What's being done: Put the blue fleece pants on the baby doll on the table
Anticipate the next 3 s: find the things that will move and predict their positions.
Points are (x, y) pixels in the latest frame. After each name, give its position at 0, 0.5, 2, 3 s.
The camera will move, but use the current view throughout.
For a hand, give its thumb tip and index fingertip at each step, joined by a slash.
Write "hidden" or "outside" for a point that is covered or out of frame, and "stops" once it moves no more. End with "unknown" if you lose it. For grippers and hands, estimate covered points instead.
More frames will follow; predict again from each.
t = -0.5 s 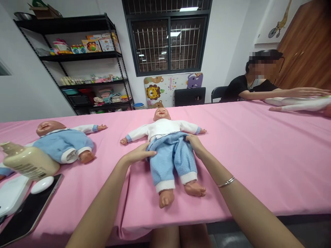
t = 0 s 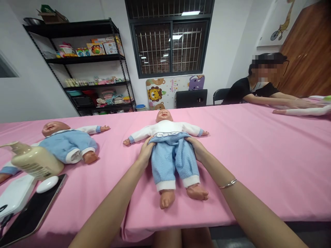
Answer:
baby doll in white top: (168, 136) (169, 143) (170, 143) (169, 138)
blue fleece pants: (174, 158) (174, 164) (175, 165) (174, 159)
left hand: (156, 142)/(156, 135) (156, 140)/(159, 144) (157, 138)/(155, 136) (154, 149)/(155, 134)

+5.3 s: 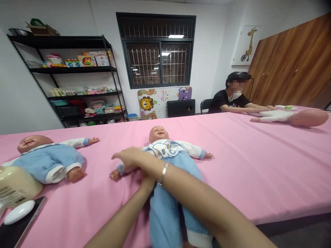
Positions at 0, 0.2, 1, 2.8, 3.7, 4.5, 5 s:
blue fleece pants: hidden (175, 185) (172, 189) (175, 192) (177, 182) (170, 180) (170, 181)

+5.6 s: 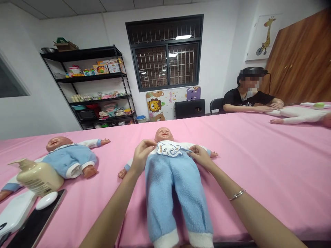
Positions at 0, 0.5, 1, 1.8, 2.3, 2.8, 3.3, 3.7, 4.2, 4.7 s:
blue fleece pants: (174, 183) (177, 184) (179, 187) (180, 188) (178, 186) (178, 186) (179, 185) stops
left hand: (155, 147)/(155, 145) (184, 147)/(187, 137) (181, 147)/(180, 132) (185, 149)/(186, 136) (189, 149)/(196, 136) (186, 152)/(185, 150) (186, 154)/(186, 148) (185, 153)/(182, 146) (188, 150)/(186, 146) (171, 131)/(167, 131)
right hand: (189, 153)/(191, 150) (195, 154)/(196, 144) (198, 150)/(204, 141) (203, 141)/(205, 138) (190, 151)/(184, 145) (189, 148)/(189, 150) (183, 136)/(187, 140) (182, 144)/(187, 148) (178, 137)/(182, 139) (193, 137)/(188, 145)

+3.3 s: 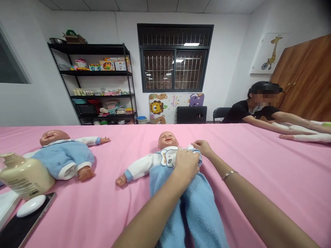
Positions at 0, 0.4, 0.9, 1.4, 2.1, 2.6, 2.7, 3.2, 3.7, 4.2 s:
left hand: (196, 164)/(196, 158) (195, 163)/(191, 154) (200, 161)/(197, 156) (183, 137)/(177, 137) (161, 161)/(158, 164) (161, 164)/(161, 163) (161, 164)/(161, 165) (154, 155)/(152, 157) (166, 175)/(166, 171) (160, 162)/(163, 162)
right hand: (191, 143)/(194, 148) (192, 153)/(196, 157) (186, 144)/(189, 147) (205, 147)/(198, 154) (206, 159)/(200, 152) (189, 164)/(197, 172) (191, 163)/(199, 172) (197, 157)/(200, 158) (191, 170)/(193, 169) (193, 164)/(193, 167)

